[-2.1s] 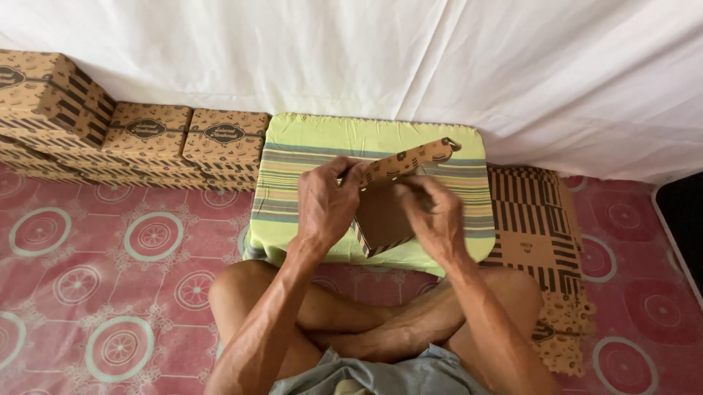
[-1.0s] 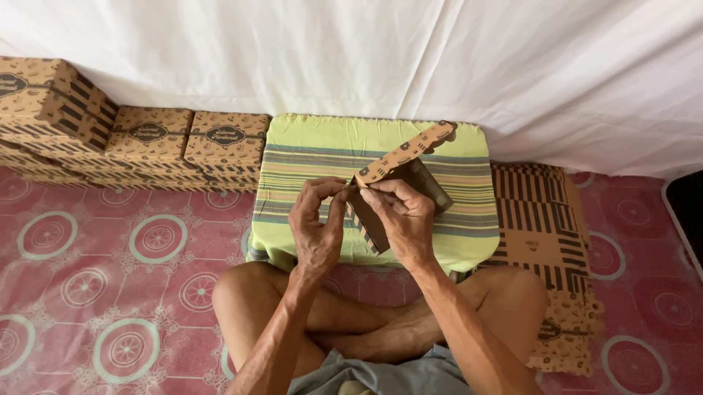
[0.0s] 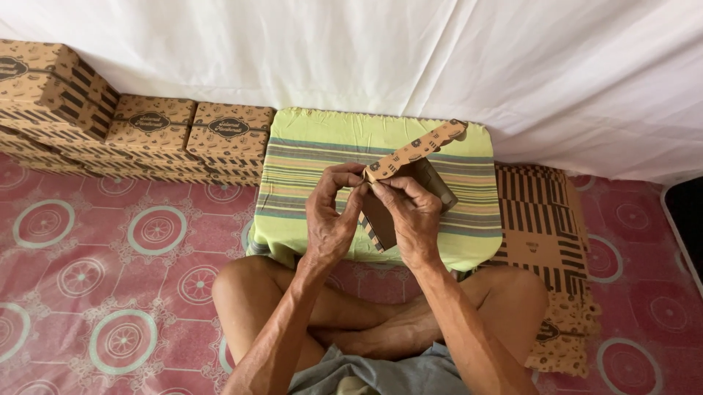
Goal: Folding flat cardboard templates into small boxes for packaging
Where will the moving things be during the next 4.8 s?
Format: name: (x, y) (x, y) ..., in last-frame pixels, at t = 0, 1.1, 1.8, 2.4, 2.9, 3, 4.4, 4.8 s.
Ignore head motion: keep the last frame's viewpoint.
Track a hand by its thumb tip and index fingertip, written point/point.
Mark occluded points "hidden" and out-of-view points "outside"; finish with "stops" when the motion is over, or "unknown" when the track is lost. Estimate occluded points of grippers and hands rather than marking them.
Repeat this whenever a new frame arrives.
left hand: (366, 184)/(364, 185) (373, 189)/(371, 190) (370, 192)/(373, 190) (369, 189)/(368, 189) (370, 192)/(369, 192) (369, 193)/(369, 189) (369, 189)/(360, 197) (344, 176)/(343, 179)
right hand: (373, 184)/(375, 184) (382, 192)/(381, 192) (385, 197)/(386, 192) (386, 196)/(386, 189) (379, 192)/(381, 192) (375, 193)/(380, 193) (373, 183)/(371, 185) (457, 173)/(461, 165)

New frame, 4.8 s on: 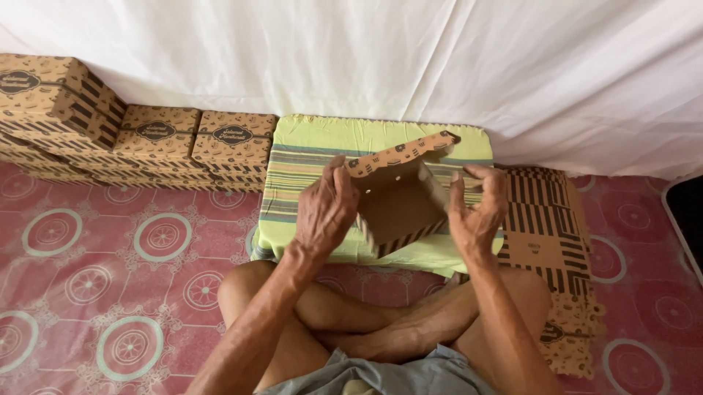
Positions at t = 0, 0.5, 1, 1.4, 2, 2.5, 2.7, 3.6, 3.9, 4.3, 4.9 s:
small brown printed cardboard box: (400, 194) (392, 198) (372, 184) (374, 187) stops
left hand: (344, 180)/(343, 182) (345, 154)/(341, 158) (332, 141)/(326, 146) (327, 148)/(323, 157) (425, 190)/(415, 178) (418, 187)/(418, 189) (419, 189)/(415, 191) (414, 191)/(411, 194) (418, 189)/(410, 192) (416, 191)/(413, 197) (418, 189)/(413, 191)
right hand: (456, 175)/(460, 167) (415, 214)/(427, 210) (407, 200)/(416, 193) (441, 172)/(445, 165) (442, 180)/(441, 180) (435, 186)/(433, 186) (432, 187)/(431, 185) (425, 192)/(426, 187) (429, 194)/(426, 188) (431, 201)/(431, 192) (432, 206)/(432, 192)

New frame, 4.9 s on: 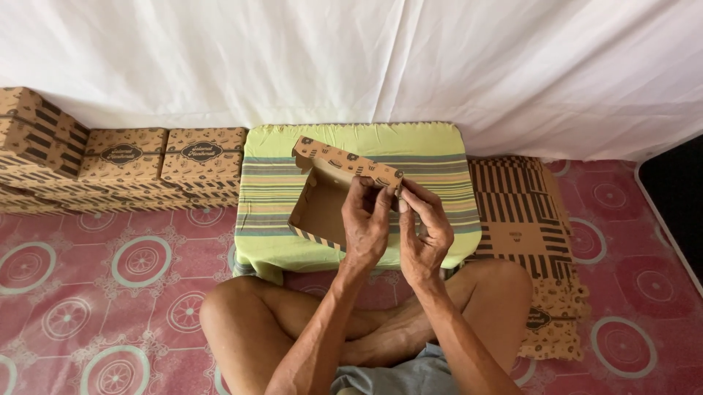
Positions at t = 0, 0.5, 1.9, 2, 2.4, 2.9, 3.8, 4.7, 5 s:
left hand: (389, 187)/(385, 189) (395, 194)/(396, 190) (391, 196)/(383, 200) (369, 202)/(362, 200) (297, 179)/(297, 145) (285, 196)/(297, 178) (295, 225)/(306, 200) (300, 230)/(303, 207) (311, 230)/(306, 204)
right hand: (404, 203)/(401, 189) (405, 204)/(397, 187) (384, 203)/(387, 186) (386, 200)/(387, 183) (406, 179)/(399, 172) (391, 208)/(387, 182) (380, 239)/(374, 220) (384, 235)/(380, 222) (380, 237)/(385, 218)

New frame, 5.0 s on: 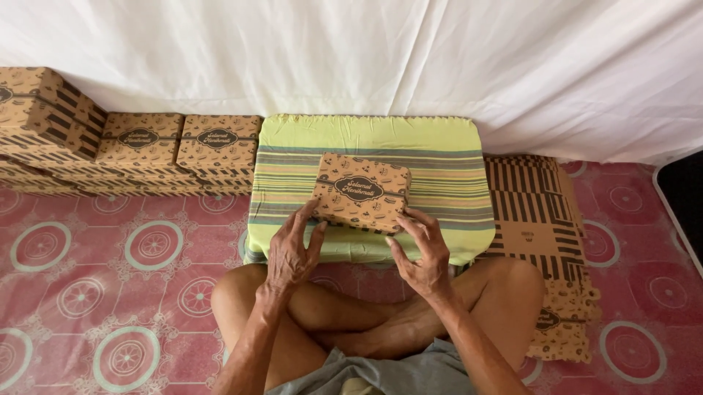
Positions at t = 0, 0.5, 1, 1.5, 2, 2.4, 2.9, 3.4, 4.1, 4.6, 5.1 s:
left hand: (322, 222)/(318, 196) (321, 218)/(320, 202) (315, 216)/(309, 193) (328, 222)/(314, 195) (334, 221)/(313, 192) (338, 221)/(317, 192) (339, 226)/(318, 195) (349, 222)/(338, 196) (348, 226)/(358, 205) (309, 203)/(303, 184) (309, 200)/(303, 190)
right hand: (390, 232)/(396, 214) (398, 219)/(406, 211) (405, 205)/(406, 209) (406, 206)/(394, 214) (405, 214)/(395, 213) (390, 242)/(404, 210) (382, 241)/(397, 211) (389, 231)/(399, 209) (390, 237)/(394, 221) (385, 228)/(392, 215) (385, 226)/(388, 222)

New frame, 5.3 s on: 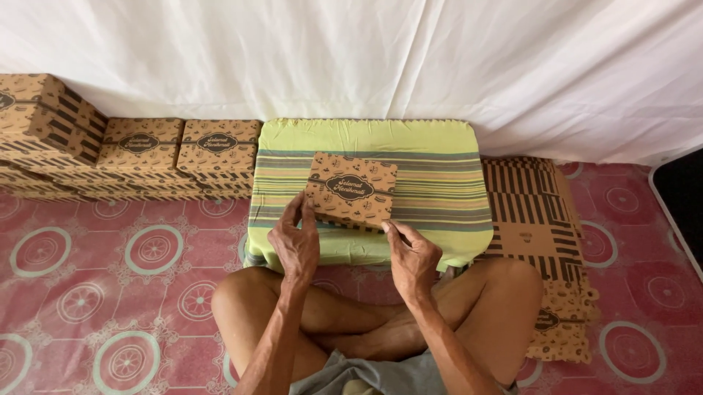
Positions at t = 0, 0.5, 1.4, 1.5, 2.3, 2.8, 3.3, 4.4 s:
small brown printed cardboard box: (350, 191) (352, 189) (353, 185) (353, 185) (350, 186) (351, 188) (349, 189) (144, 218)
left hand: (307, 200)/(303, 192) (302, 195)/(297, 217) (338, 210)/(337, 190) (328, 208)/(336, 191) (292, 174)/(289, 161) (308, 172)/(305, 157) (301, 243)/(297, 232) (150, 246)/(157, 249)
right hand: (385, 226)/(387, 222) (392, 217)/(394, 234) (374, 222)/(373, 205) (378, 224)/(373, 207) (398, 191)/(420, 166) (377, 191)/(400, 158) (364, 230)/(397, 159) (363, 226)/(370, 196)

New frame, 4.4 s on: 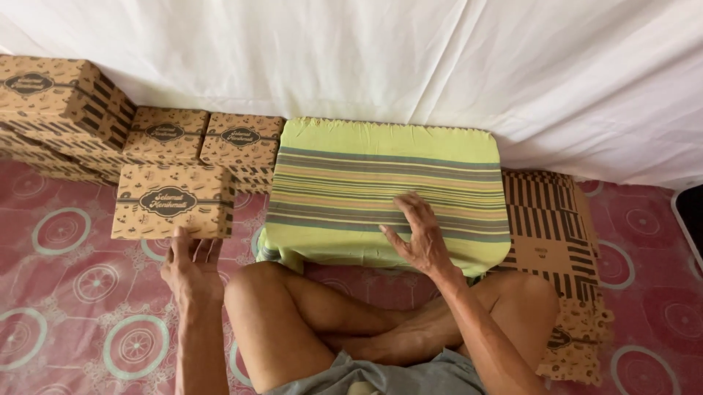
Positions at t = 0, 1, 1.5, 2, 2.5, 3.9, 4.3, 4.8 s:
small brown printed cardboard box: (172, 202) (163, 184) (162, 139) (153, 132) (163, 113) stops
left hand: (175, 230)/(180, 234) (167, 207)/(170, 216) (161, 150)/(154, 175) (140, 154)/(150, 167) (176, 153)/(159, 132) (323, 199)/(309, 177) (324, 201)/(314, 184) (326, 201)/(317, 184)
right hand: (382, 229)/(392, 199) (383, 231)/(389, 208) (382, 229)/(388, 207) (383, 230)/(391, 206) (382, 230)/(390, 206) (573, 291)/(585, 302) (565, 296)/(584, 311) (555, 298)/(577, 307)

